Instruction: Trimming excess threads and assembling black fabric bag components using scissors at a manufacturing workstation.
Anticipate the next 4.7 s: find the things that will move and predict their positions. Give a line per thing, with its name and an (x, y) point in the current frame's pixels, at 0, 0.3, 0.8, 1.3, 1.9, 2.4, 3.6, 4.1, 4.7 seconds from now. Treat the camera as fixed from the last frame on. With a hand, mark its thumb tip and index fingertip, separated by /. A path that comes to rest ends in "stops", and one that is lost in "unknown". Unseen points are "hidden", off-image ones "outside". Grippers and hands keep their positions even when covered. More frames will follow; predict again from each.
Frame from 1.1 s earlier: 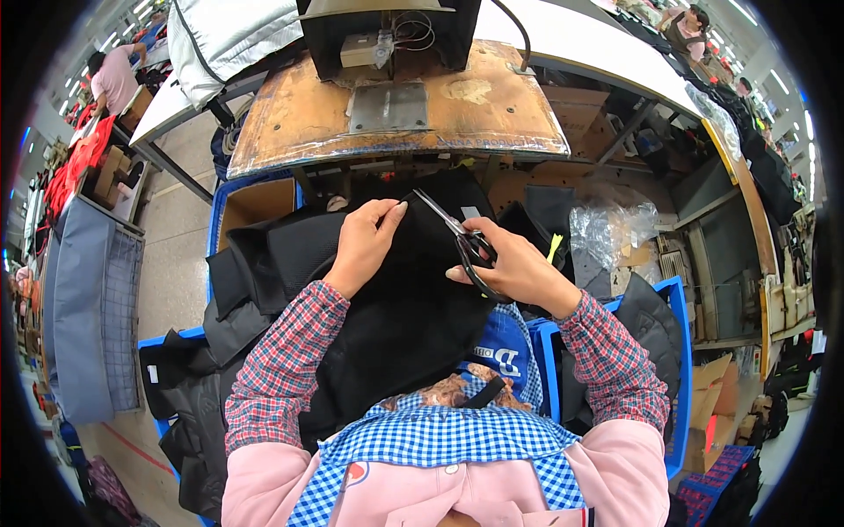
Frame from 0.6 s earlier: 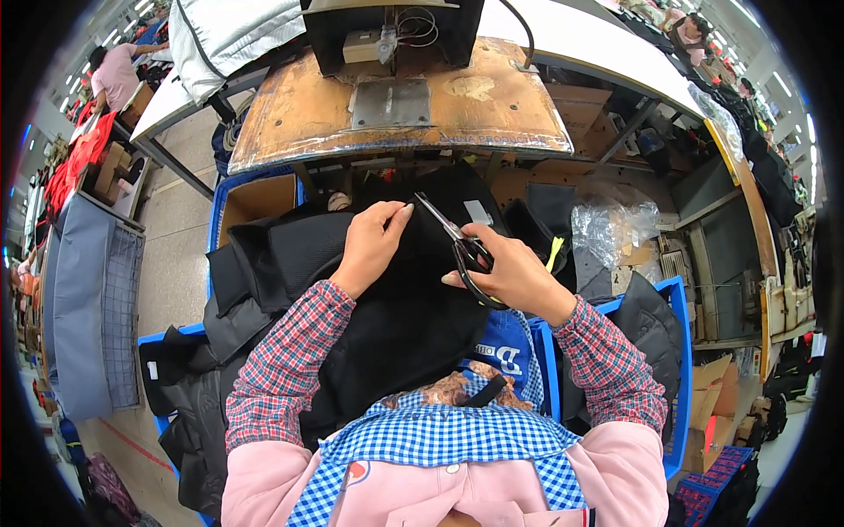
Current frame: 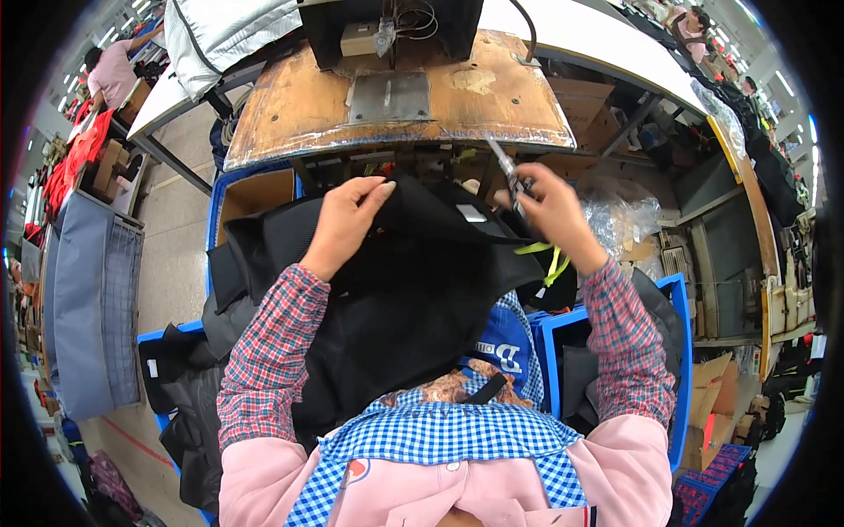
black-handled scissors with yellow ribbon: (514, 182) (522, 83) (537, 76) (519, 76) stops
black fabric bag panel: (406, 270) (409, 248) (408, 239) (407, 229) (386, 219) (385, 220) (452, 294) (438, 252) (419, 179)
left hand: (390, 189)/(383, 185) (363, 169)/(359, 163) (355, 164)/(352, 158) (351, 114)/(348, 112) (352, 61)/(353, 61) (357, 58)/(358, 57) (464, 295)/(415, 271) (363, 201)/(365, 170) (353, 98)/(360, 81)
right hand: (512, 197)/(518, 176) (515, 84)/(530, 80) (486, 66)/(488, 67) (403, 176)/(390, 167) (368, 126)/(369, 112) (369, 126)/(370, 110) (483, 265)/(491, 235) (462, 148)/(494, 150) (434, 63)/(450, 77)

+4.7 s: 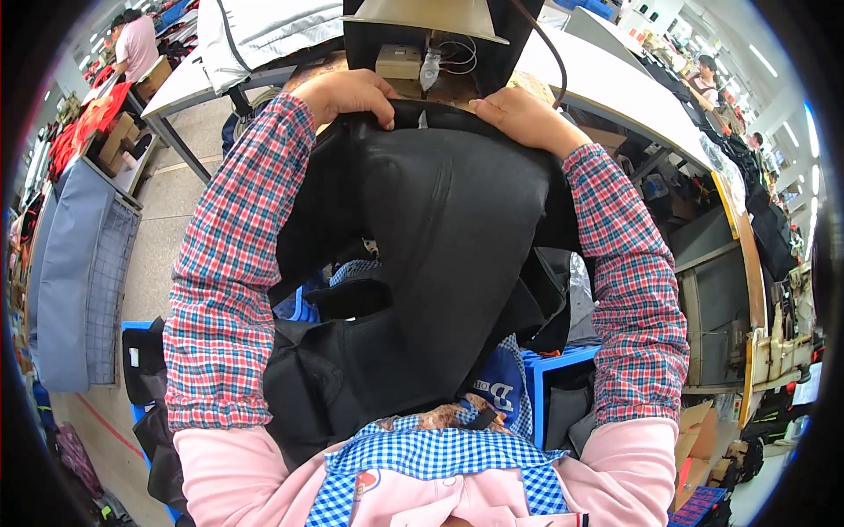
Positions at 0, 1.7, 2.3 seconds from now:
black fabric bag panel: (442, 217) (433, 191) (400, 368)
left hand: (389, 126)/(395, 107) (324, 112)/(334, 94) (291, 399)/(301, 380)
right hand: (474, 104)/(485, 119) (578, 99)/(575, 102) (476, 331)/(477, 297)

